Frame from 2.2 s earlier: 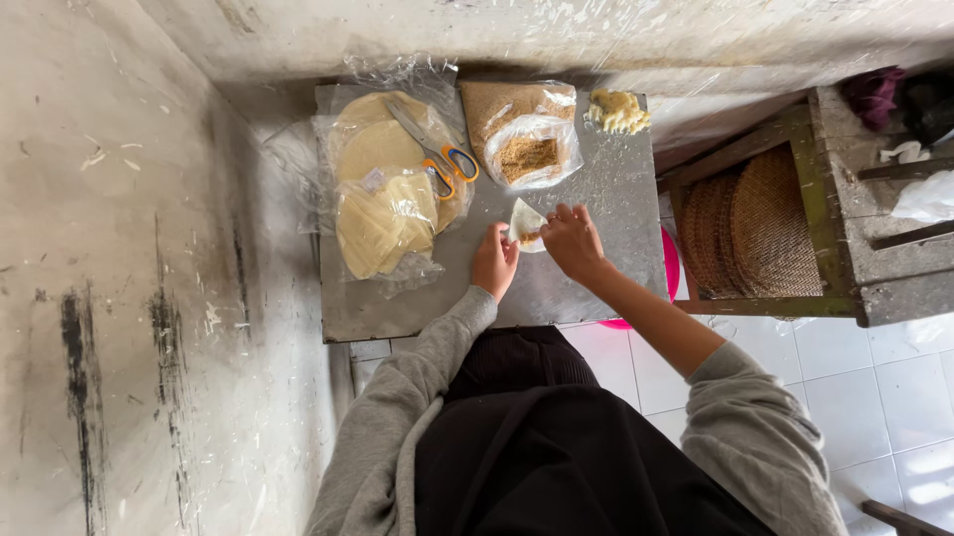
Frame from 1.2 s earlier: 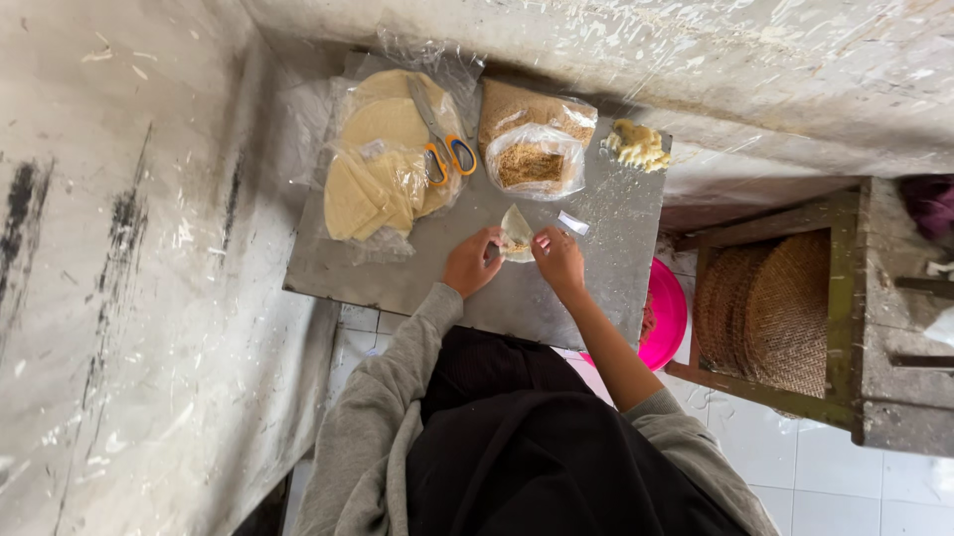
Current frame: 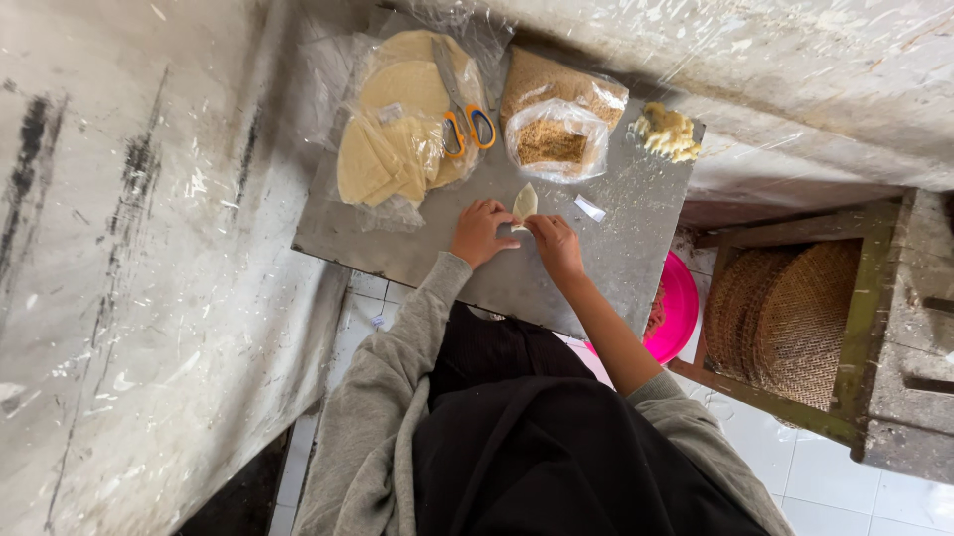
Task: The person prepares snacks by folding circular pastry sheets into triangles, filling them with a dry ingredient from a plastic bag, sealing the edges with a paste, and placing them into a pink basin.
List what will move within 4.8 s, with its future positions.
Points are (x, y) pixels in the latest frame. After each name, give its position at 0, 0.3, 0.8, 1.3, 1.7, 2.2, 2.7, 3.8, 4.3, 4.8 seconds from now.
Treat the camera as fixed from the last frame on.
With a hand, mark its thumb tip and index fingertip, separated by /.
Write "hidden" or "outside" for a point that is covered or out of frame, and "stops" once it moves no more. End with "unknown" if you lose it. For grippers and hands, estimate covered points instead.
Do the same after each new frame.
filled pastry wedge: (523, 210) (524, 206) (529, 206) (528, 202) (524, 204) (519, 199) (522, 192) (533, 236) (540, 232) (548, 229)
left hand: (514, 245)/(511, 225) (520, 217)/(511, 214) (523, 220)/(518, 216) (519, 214)/(516, 212) (516, 208)/(509, 207) (507, 189)/(498, 181) (476, 209)/(467, 194) (518, 234)/(520, 227) (526, 239)/(525, 223) (530, 231)/(533, 217)
right hand: (531, 226)/(530, 220) (527, 217)/(530, 214) (537, 223)/(536, 217) (530, 224)/(527, 217) (531, 215)/(531, 206) (536, 221)/(537, 186) (537, 210)/(529, 187) (636, 188)/(621, 151) (601, 226)/(580, 215) (586, 245)/(551, 240)

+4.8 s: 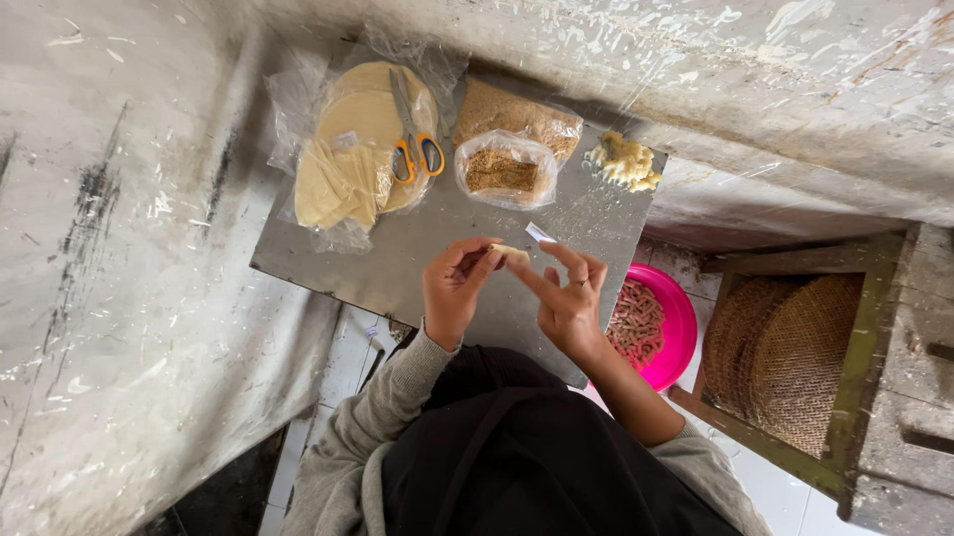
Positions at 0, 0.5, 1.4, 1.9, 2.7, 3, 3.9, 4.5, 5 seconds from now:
filled pastry wedge: (510, 253) (478, 240) (449, 232) (521, 263) hidden hidden hidden hidden hidden
clear bag of cut pastry wedges: (341, 185) (341, 185) (341, 185) (341, 185) (341, 185) (341, 185) (347, 179) (353, 194) (368, 218)
left hand: (492, 255)/(495, 241) (467, 248)/(471, 230) (432, 234)/(436, 216) (501, 263)/(502, 247) (408, 255)/(402, 240) (387, 258)/(383, 245) (355, 189)/(312, 155) (350, 197)/(330, 181) (374, 227)/(345, 214)
right hand: (549, 270)/(511, 265) (530, 255)/(496, 243) (468, 254)/(488, 234) (538, 285)/(556, 277) (645, 267)/(653, 237) (610, 223)/(621, 184) (452, 231)/(460, 210) (414, 252)/(428, 228) (439, 236)/(459, 207)

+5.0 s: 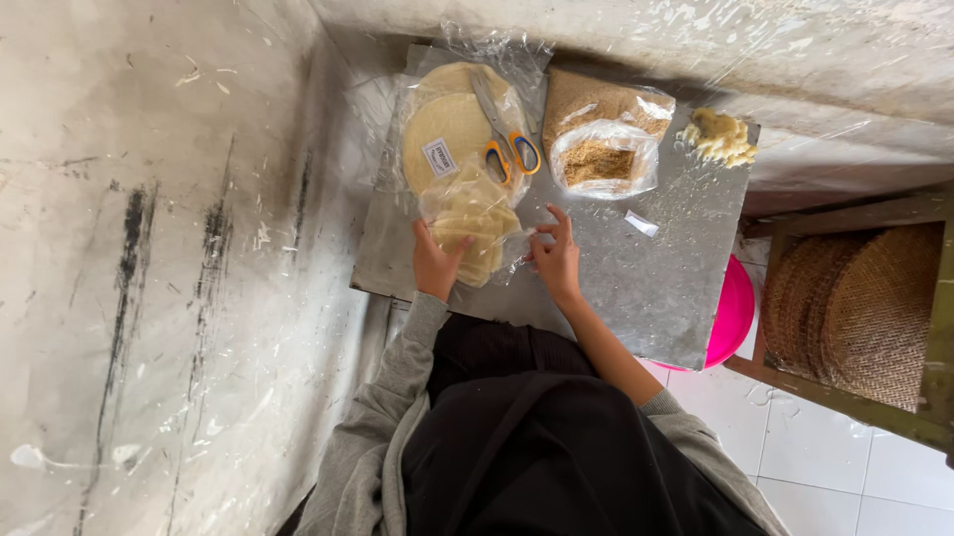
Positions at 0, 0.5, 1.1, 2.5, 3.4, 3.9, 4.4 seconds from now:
clear bag of cut pastry wedges: (470, 229) (455, 245) (413, 264) (420, 285) (425, 279) (475, 275) (441, 277)
left hand: (466, 237)/(435, 225) (426, 254)/(401, 232) (377, 261)/(361, 255) (464, 294)/(452, 281) (403, 290)/(373, 283) (439, 286)/(415, 275) (368, 284)/(374, 280)
right hand: (533, 240)/(551, 209) (580, 250)/(593, 246) (513, 238)/(529, 208) (430, 271)/(425, 261) (415, 258)/(417, 239) (513, 266)/(508, 242) (529, 304)/(511, 295)

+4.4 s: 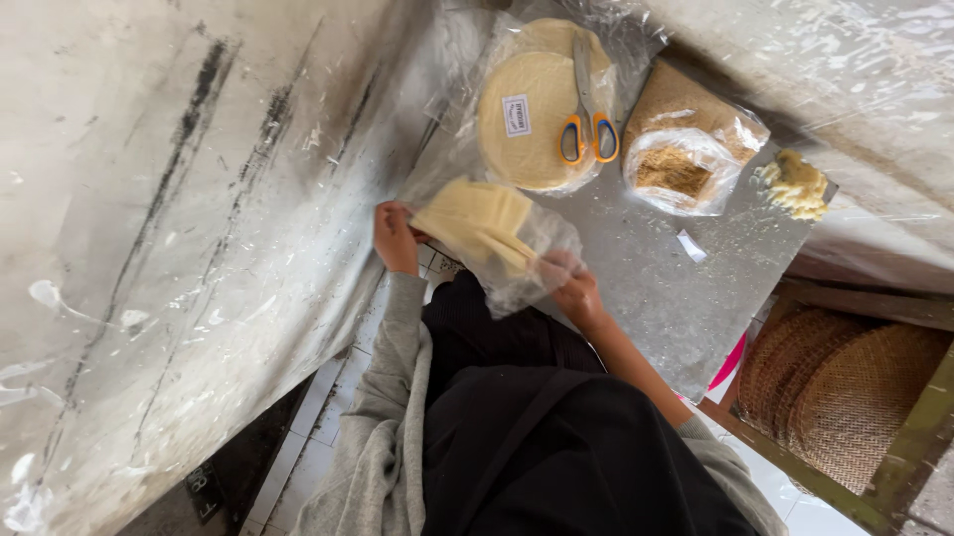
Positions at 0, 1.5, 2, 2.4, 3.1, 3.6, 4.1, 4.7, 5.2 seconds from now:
small white plastic scoop: (692, 246) (692, 246) (692, 246) (692, 246) (677, 229) (687, 246) (676, 258) hidden hidden
clear bag of cut pastry wedges: (474, 223) (488, 230) (453, 167) (446, 134) (475, 124) stops
small stack of pastry wedges: (514, 252) (562, 202) (562, 202) (546, 203) (566, 196) stops
filled pastry wedge: hidden hidden hidden hidden (606, 262) (644, 225) stops
left hand: (398, 207)/(405, 205) (463, 243)/(468, 205) (439, 180)/(431, 164) (434, 158)/(392, 131) (604, 256)/(602, 246) (623, 226)/(619, 213) (611, 227)/(608, 218) (625, 226)/(617, 212) (624, 224)/(618, 211)
right hand: (554, 277)/(541, 262) (526, 216)/(508, 185) (491, 152)/(514, 115) (554, 214)/(578, 216) (665, 236)/(690, 225) (701, 250)/(719, 230) (731, 221)/(745, 179) (672, 238)/(663, 207) (665, 247)/(656, 213)

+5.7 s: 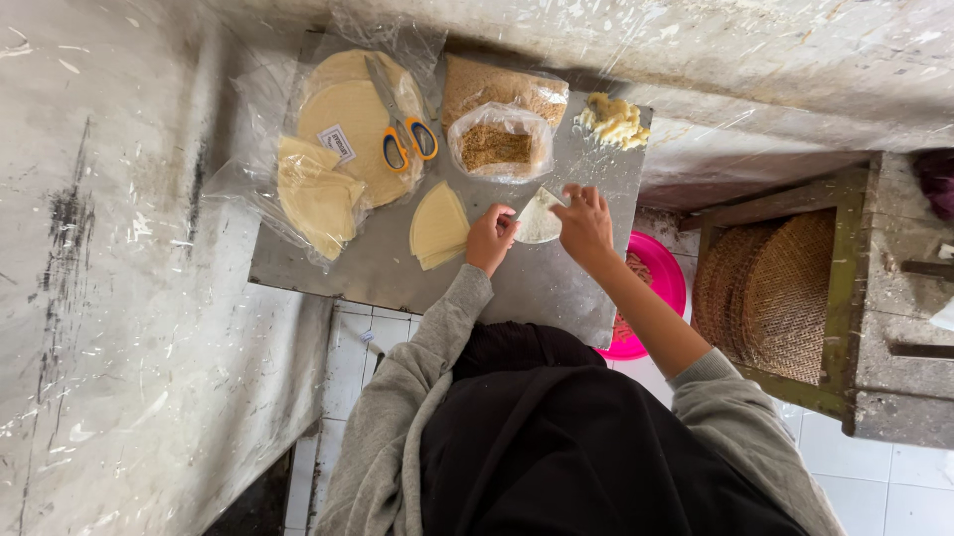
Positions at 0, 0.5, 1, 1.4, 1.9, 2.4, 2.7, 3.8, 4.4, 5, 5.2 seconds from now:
small white plastic scoop: hidden hidden hidden (585, 230) (513, 158) (525, 164) (534, 172) (591, 200) (602, 204) stops
left hand: (520, 225)/(511, 216) (519, 227)/(512, 218) (522, 226)/(511, 214) (520, 227)/(510, 208) (515, 229)/(509, 211) (515, 236)/(512, 212) (517, 241)/(512, 210) (531, 247)/(523, 218) (521, 246)/(525, 233) (520, 234)/(515, 227) (516, 232)/(513, 229)
right hand: (572, 221)/(549, 207) (568, 219)/(544, 195) (566, 240)/(554, 217) (587, 238)/(611, 201) (523, 161)/(530, 121) (524, 165)/(550, 140) (539, 177)/(565, 157) (593, 208)/(611, 187) (537, 226)/(549, 200) (523, 233)/(536, 205) (527, 232)/(537, 205)

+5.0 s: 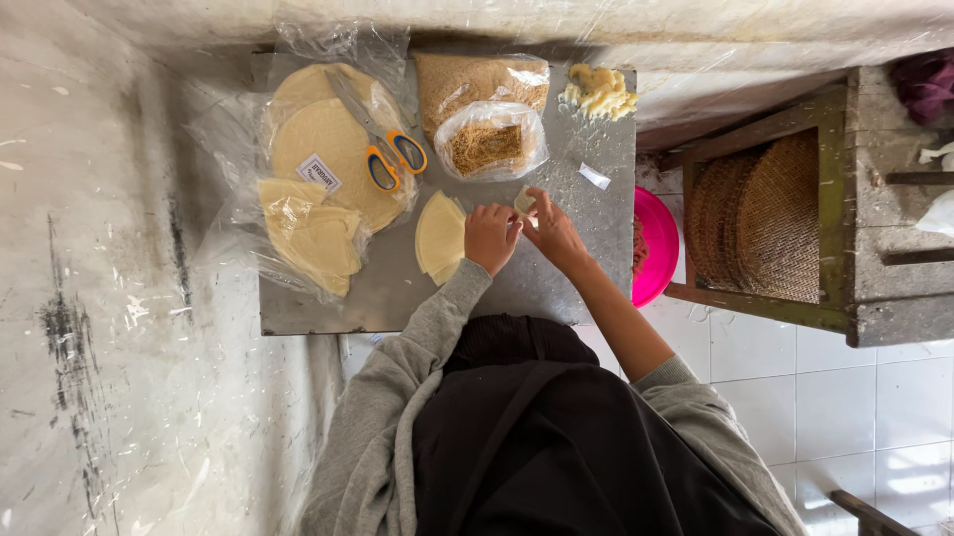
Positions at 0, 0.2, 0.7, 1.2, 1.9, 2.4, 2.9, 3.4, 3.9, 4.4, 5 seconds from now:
filled pastry wedge: (525, 207) (527, 208) (537, 202) (535, 204) (525, 205) (527, 213) (534, 208) (539, 211) (538, 202) (679, 210) hidden
left hand: (520, 224)/(514, 218) (517, 224)/(513, 222) (533, 226)/(525, 216) (529, 210)/(525, 210) (524, 215)/(515, 213) (523, 218)/(519, 216) (530, 210)/(527, 210) (529, 210)/(526, 208) (484, 235)/(467, 218) (461, 245)/(456, 245) (523, 215)/(516, 206)
right hand: (523, 222)/(532, 192) (527, 221)/(534, 192) (547, 220)/(553, 192) (548, 213)/(545, 190) (534, 210)/(534, 183) (539, 222)/(540, 199) (543, 210)/(550, 184) (545, 210)/(551, 179) (544, 208)/(548, 175) (675, 214)/(703, 197) (608, 229)/(601, 200)

